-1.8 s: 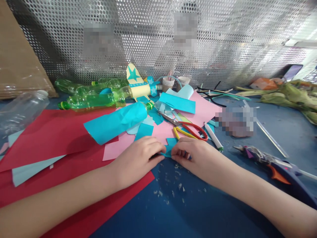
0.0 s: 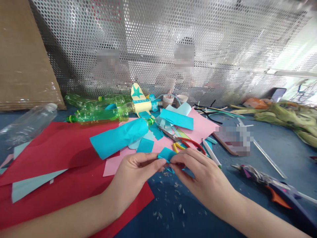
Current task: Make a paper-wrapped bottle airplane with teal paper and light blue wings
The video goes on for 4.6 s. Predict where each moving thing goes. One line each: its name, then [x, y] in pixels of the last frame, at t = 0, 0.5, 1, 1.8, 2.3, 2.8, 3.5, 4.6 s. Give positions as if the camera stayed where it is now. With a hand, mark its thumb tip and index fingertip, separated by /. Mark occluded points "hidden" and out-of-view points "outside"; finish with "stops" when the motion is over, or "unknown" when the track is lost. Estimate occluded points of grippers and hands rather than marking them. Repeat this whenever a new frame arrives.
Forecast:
left hand: [167, 161]/[165, 165] [166, 156]/[165, 158] [168, 160]/[169, 158] [167, 160]/[166, 161] [167, 162]/[166, 167] [168, 162]/[170, 162] [171, 156]/[166, 158] [169, 151]/[169, 155]
right hand: [175, 163]/[172, 168] [168, 166]/[171, 158] [172, 166]/[178, 167] [169, 167]/[173, 168] [167, 168]/[172, 168] [167, 165]/[172, 168] [168, 161]/[171, 162] [171, 151]/[172, 158]

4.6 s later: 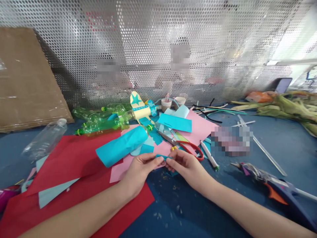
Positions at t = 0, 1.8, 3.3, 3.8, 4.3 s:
dark blue hot glue gun: [274, 187] [310, 185] [200, 165] [202, 166] [200, 164]
right hand: [166, 159]/[169, 164] [286, 187]/[280, 184] [192, 174]/[194, 180] [194, 175]/[197, 181] [191, 173]/[193, 176]

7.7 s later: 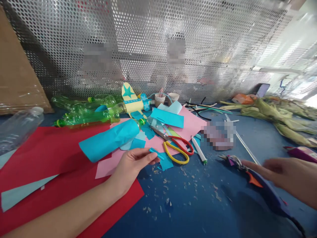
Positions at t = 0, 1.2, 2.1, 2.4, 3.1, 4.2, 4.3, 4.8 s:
small teal paper piece rolled into a thin stick: [157, 154] [159, 158] [159, 160] [159, 161] [161, 159] stops
left hand: [160, 155]/[157, 156] [162, 160]/[160, 157] [160, 164]/[158, 160] [159, 164]/[159, 159] [157, 162]/[159, 158] [157, 162]/[161, 163] [157, 162]/[160, 163] [155, 161]/[157, 161]
right hand: [238, 166]/[267, 184] [166, 162]/[166, 162] [168, 163]/[166, 165] [168, 162]/[162, 164] [170, 160]/[168, 165] [168, 162]/[165, 165] [169, 162]/[167, 165] [171, 159]/[169, 162]

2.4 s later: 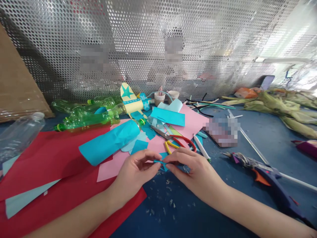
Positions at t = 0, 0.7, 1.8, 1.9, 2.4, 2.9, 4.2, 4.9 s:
left hand: [160, 166]/[161, 160] [158, 163]/[160, 160] [158, 163]/[163, 164] [158, 163]/[162, 164] [156, 162]/[158, 162] [157, 162]/[158, 156] [160, 168]/[164, 166] [160, 167]/[163, 165]
right hand: [170, 163]/[163, 165] [172, 161]/[169, 166] [170, 163]/[167, 167] [171, 162]/[168, 167] [173, 160]/[170, 163] [171, 163]/[169, 158] [170, 166]/[168, 170] [169, 165]/[165, 165]

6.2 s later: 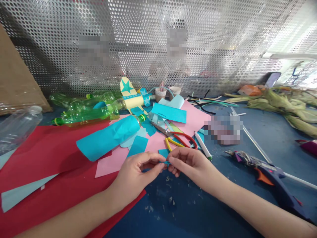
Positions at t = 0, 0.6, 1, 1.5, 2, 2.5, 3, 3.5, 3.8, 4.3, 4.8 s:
small teal paper piece rolled into a thin stick: [166, 163] [168, 160] [168, 163] [168, 153] hidden hidden hidden hidden hidden hidden hidden
rectangular teal paper strip: [139, 145] [139, 145] [139, 145] [139, 145] [139, 152] [145, 161] [152, 180] [152, 178] [152, 177] [151, 174] [151, 174]
left hand: [162, 165]/[166, 163] [159, 159]/[163, 157] [159, 160]/[162, 156] [154, 151]/[155, 150] [142, 168]/[143, 150] [146, 166]/[153, 156] [141, 209]/[149, 185] [154, 207]/[152, 191] [152, 197]/[156, 204] [153, 194]/[153, 202] [153, 198]/[156, 204]
right hand: [167, 158]/[169, 165] [173, 160]/[166, 158] [166, 159]/[168, 165] [171, 155]/[169, 159] [185, 137]/[179, 131] [163, 177]/[155, 164] [169, 180]/[165, 189] [160, 198]/[160, 198] [160, 203]/[161, 197] [165, 192]/[164, 198] [163, 197]/[160, 202]

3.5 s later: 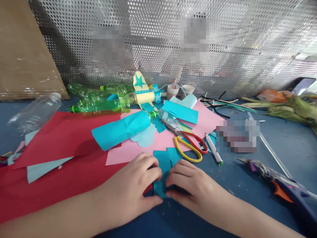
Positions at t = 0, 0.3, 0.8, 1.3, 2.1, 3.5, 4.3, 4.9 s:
rectangular teal paper strip: [161, 172] [162, 171] [161, 168] [161, 168] [162, 168] [164, 168] stops
left hand: [159, 200]/[158, 185] [159, 190]/[162, 197] [159, 188]/[159, 195] [160, 191]/[162, 198] [162, 188]/[161, 195] [164, 188]/[165, 199] [159, 190]/[164, 196] [161, 187]/[164, 193]
right hand: [167, 193]/[167, 193] [166, 198]/[167, 192] [172, 188]/[171, 194] [170, 192]/[166, 197] [171, 188]/[171, 196] [172, 189]/[174, 194] [173, 187]/[171, 193] [171, 188]/[170, 195]

